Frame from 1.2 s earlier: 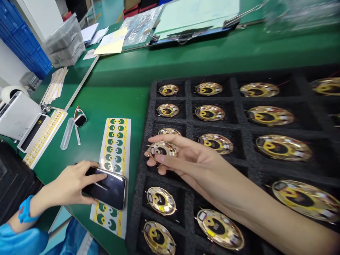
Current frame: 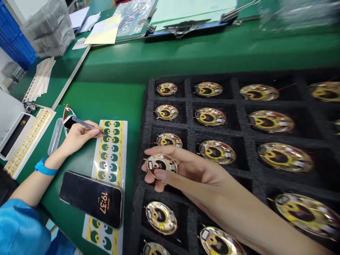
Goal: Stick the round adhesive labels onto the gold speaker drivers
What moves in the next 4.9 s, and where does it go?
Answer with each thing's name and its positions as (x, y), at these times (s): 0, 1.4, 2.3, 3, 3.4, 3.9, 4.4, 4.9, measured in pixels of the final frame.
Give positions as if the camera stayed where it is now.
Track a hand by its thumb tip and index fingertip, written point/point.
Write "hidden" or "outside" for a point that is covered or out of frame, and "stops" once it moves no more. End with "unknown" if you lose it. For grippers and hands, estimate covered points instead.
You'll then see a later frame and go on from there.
metal tweezers: (90, 127) (91, 136) (103, 156) (104, 157) (105, 156) (102, 158) (92, 185) (94, 191)
gold speaker driver: (161, 166) (153, 168) (146, 183) (147, 182) (147, 183) (146, 182) (147, 181) (160, 188)
round yellow adhesive label: (108, 132) (129, 159) (143, 182) (145, 181) (145, 183) (145, 182) (145, 180) (158, 185)
left hand: (102, 131)/(100, 131) (100, 136)/(100, 137) (112, 160)/(113, 159) (113, 161)/(115, 161) (113, 160)/(118, 161) (115, 165)/(121, 165) (119, 184)/(132, 188) (108, 195)/(121, 194)
right hand: (148, 164)/(144, 155) (145, 174)/(134, 155) (143, 195)/(126, 168) (142, 195)/(128, 168) (144, 195)/(127, 172) (145, 194)/(126, 171) (142, 188)/(130, 169) (143, 185)/(144, 181)

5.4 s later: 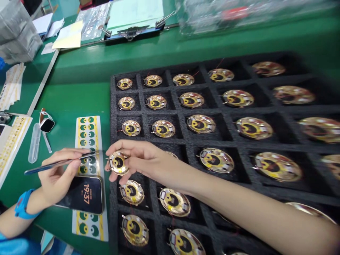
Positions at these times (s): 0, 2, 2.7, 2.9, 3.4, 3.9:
metal tweezers: (64, 162) (62, 146) (62, 131) (63, 131) (63, 132) (68, 126)
gold speaker driver: (118, 163) (216, 224) hidden hidden hidden hidden
left hand: (77, 161)/(82, 157) (73, 145)/(75, 147) (74, 132)/(74, 132) (73, 130)/(73, 131) (75, 132)/(75, 131) (79, 127)/(79, 128)

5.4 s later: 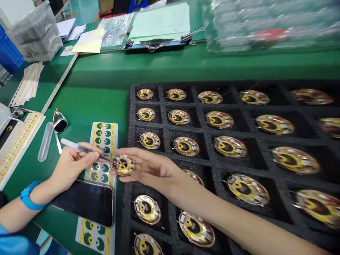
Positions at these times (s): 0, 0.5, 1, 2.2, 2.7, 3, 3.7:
metal tweezers: (89, 151) (92, 151) (90, 151) (87, 158) (91, 189) (90, 210) (73, 166)
gold speaker driver: (124, 165) (125, 168) (127, 166) (127, 165) (130, 168) (133, 169) (130, 168)
round yellow adhesive label: (122, 166) (124, 168) (125, 166) (125, 165) (129, 167) (133, 167) (130, 168)
left hand: (101, 153)/(101, 153) (103, 153)/(104, 152) (100, 154)/(103, 152) (102, 159)/(106, 159) (108, 181)/(125, 185) (101, 195)/(113, 195) (93, 163)/(95, 159)
right hand: (124, 174)/(111, 154) (125, 180)/(115, 158) (128, 172)/(116, 157) (127, 171)/(116, 157) (123, 172)/(121, 162) (124, 173)/(124, 167) (127, 171)/(121, 161)

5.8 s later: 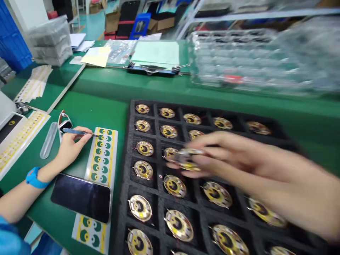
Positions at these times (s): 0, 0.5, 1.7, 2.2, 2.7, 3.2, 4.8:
metal tweezers: (80, 132) (90, 123) (94, 139) (104, 159) (102, 161) (102, 162) (89, 191)
gold speaker driver: (189, 159) (116, 127) (129, 153) (135, 179) (137, 178) (136, 178) (142, 186)
round yellow adhesive label: (100, 137) (100, 137) (127, 153) (134, 179) (135, 178) (135, 177) (142, 184)
left hand: (93, 135)/(92, 135) (101, 126)/(97, 127) (103, 140)/(101, 141) (113, 163)/(113, 163) (110, 166)/(114, 163) (111, 167)/(115, 165) (104, 188)/(101, 182)
right hand: (189, 158)/(181, 156) (114, 126)/(110, 126) (131, 154)/(119, 142) (135, 185)/(121, 167) (137, 183)/(120, 168) (137, 181)/(123, 166) (133, 185)/(132, 182)

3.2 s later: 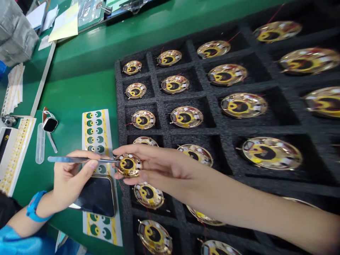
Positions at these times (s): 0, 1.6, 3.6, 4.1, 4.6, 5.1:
black smartphone: (91, 196) (91, 196) (91, 196) (91, 196) (86, 201) (65, 198)
metal tweezers: (83, 160) (69, 199) hidden (57, 129) (78, 184) (76, 187)
gold speaker driver: (129, 165) (138, 173) hidden hidden hidden hidden
gold speaker driver: hidden hidden hidden hidden (150, 153) (141, 157)
round yellow adhesive label: (127, 165) (139, 170) hidden hidden hidden hidden
left hand: (96, 162)/(98, 159) (88, 190)/(85, 183) unknown
right hand: (129, 170)/(107, 158) (125, 176)/(122, 172) unknown

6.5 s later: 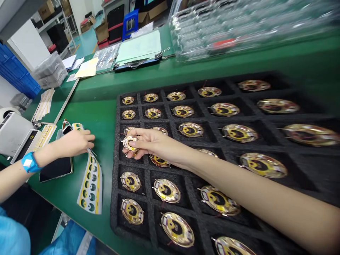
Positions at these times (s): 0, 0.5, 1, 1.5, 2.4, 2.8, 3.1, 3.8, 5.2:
black smartphone: (56, 168) (56, 168) (56, 168) (58, 168) (87, 197) stops
metal tweezers: (89, 149) (90, 162) (91, 175) (53, 167) (84, 199) (77, 133) (81, 127) (81, 127) (88, 139)
sheet of round yellow labels: (90, 170) (82, 143) (93, 154) (95, 168) stops
gold speaker driver: (131, 145) (131, 144) (132, 145) (132, 145) (132, 145) (132, 145) (132, 146) (133, 147) (122, 151)
round yellow adhesive label: hidden hidden hidden hidden hidden hidden (91, 130) (91, 130) (115, 150)
left hand: (87, 148)/(85, 149) (80, 147)/(69, 150) (88, 174)/(93, 169) (61, 178)/(61, 161) (87, 218)/(94, 189) (81, 128)/(84, 135) (87, 122)/(87, 129) (92, 126)/(91, 127) (97, 138)/(97, 140)
right hand: (122, 145)/(128, 143) (122, 144)/(127, 143) (123, 145)/(127, 146) (125, 145)/(127, 147) (125, 145)/(128, 147) (124, 143)/(128, 147) (124, 143)/(127, 146) (126, 143)/(128, 147) (123, 153)/(114, 144)

